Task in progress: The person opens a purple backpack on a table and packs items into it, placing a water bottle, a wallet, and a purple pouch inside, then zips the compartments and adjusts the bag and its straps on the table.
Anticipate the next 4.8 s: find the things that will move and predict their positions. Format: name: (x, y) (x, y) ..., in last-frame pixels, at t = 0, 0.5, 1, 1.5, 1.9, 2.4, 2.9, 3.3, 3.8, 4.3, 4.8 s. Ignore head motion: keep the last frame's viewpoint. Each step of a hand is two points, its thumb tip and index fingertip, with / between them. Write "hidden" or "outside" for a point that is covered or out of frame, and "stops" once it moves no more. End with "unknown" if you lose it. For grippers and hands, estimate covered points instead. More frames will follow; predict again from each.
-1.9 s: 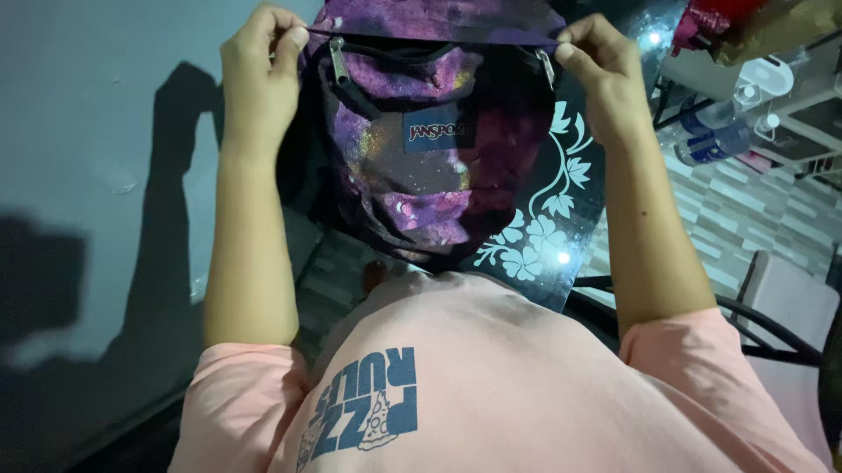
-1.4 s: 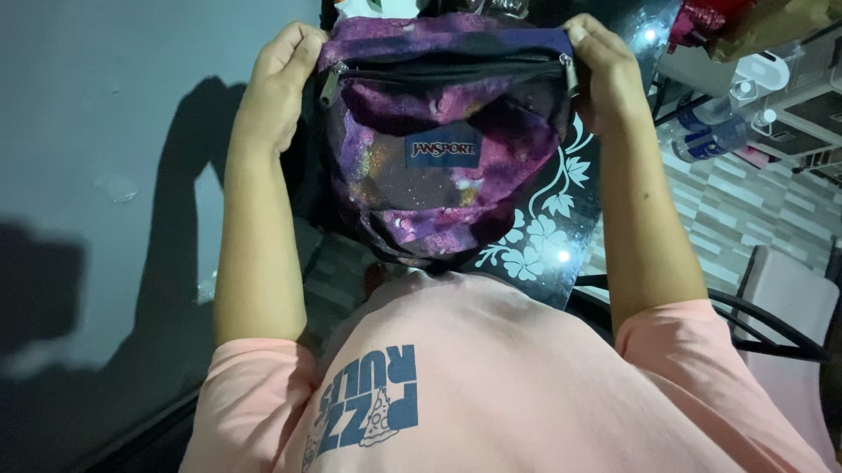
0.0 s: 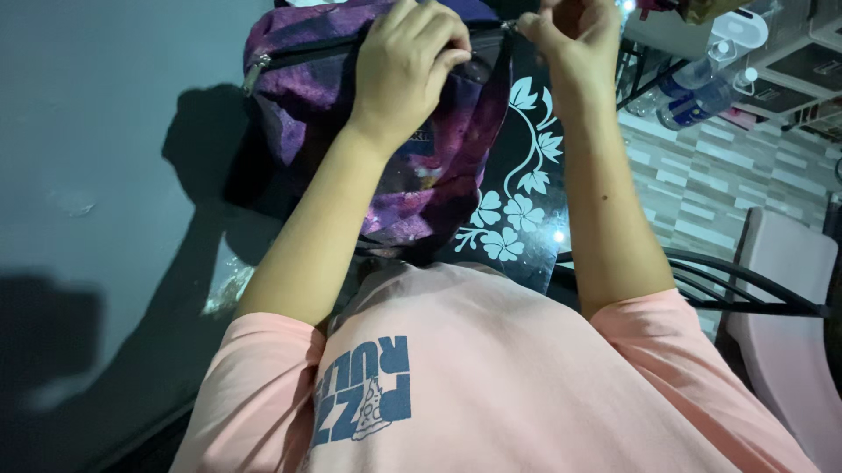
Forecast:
purple galaxy-print backpack: (388, 129) (393, 130) (394, 123) (377, 127) (384, 128) (396, 129) (377, 131) (360, 134) (355, 135) (369, 150) (364, 148)
left hand: (469, 50)/(454, 47) (459, 46)/(449, 46) (462, 18)/(447, 11) (285, 62)/(253, 45) (275, 67)/(264, 66) (277, 163)/(275, 148) (246, 142)/(218, 120) (281, 64)/(288, 52) (254, 45)/(259, 38) (252, 56)/(258, 64) (270, 82)/(265, 61)
right hand: (527, 19)/(545, 11) (511, 128)/(524, 122) (484, 76)/(499, 20) (409, 65)/(414, 0) (409, 66)/(407, 28) (407, 66)/(401, 29) (399, 60)/(396, 28) (413, 72)/(407, 60) (430, 175)/(425, 169) (389, 293)/(369, 292) (402, 177)/(400, 153)

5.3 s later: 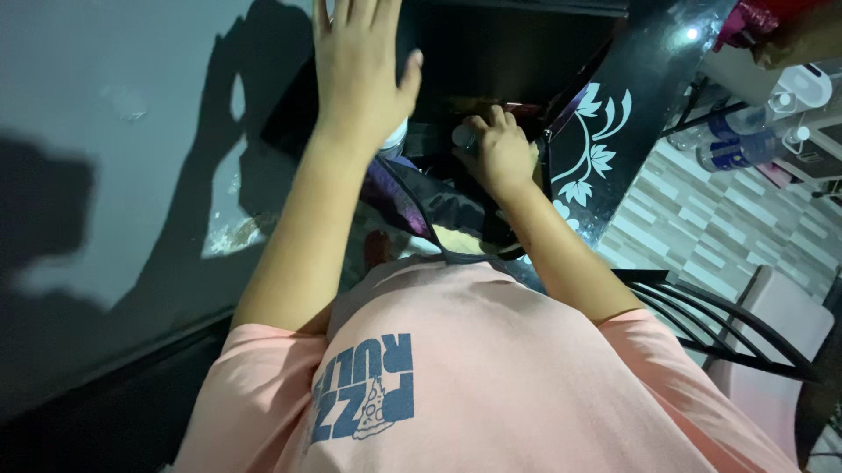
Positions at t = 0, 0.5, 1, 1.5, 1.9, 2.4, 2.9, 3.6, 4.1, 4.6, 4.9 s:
purple galaxy-print backpack: (454, 112) (462, 117) (461, 124) (452, 128) (441, 125) (438, 123) (460, 122) (515, 125) (550, 126) stops
small water bottle with blue label: (474, 145) (494, 152) (532, 145) (711, 171) (624, 185) (628, 176) (645, 161) stops
clear tumbler with wide white lid: (392, 139) (392, 139) (392, 139) (392, 139) (392, 139) (392, 139) (392, 139) (392, 139) (460, 132) (464, 131) (472, 118)
left hand: (409, 53)/outside (470, 98)/(449, 5) (500, 122)/(508, 41) (553, 197)/(575, 156) (555, 209)/(575, 184) (565, 211)/(578, 186) (567, 208)/(584, 178) (442, 144)/(433, 96) (449, 159)/(433, 99) stops
right hand: (460, 156)/(470, 125) (489, 154)/(501, 130) (535, 147)/(561, 117) (721, 155)/(749, 142) (605, 180)/(630, 157) (591, 172)/(611, 148) (604, 163)/(638, 131) (485, 141)/(506, 94) (453, 155)/(478, 95) (451, 156)/(478, 97) (459, 147)/(501, 83)

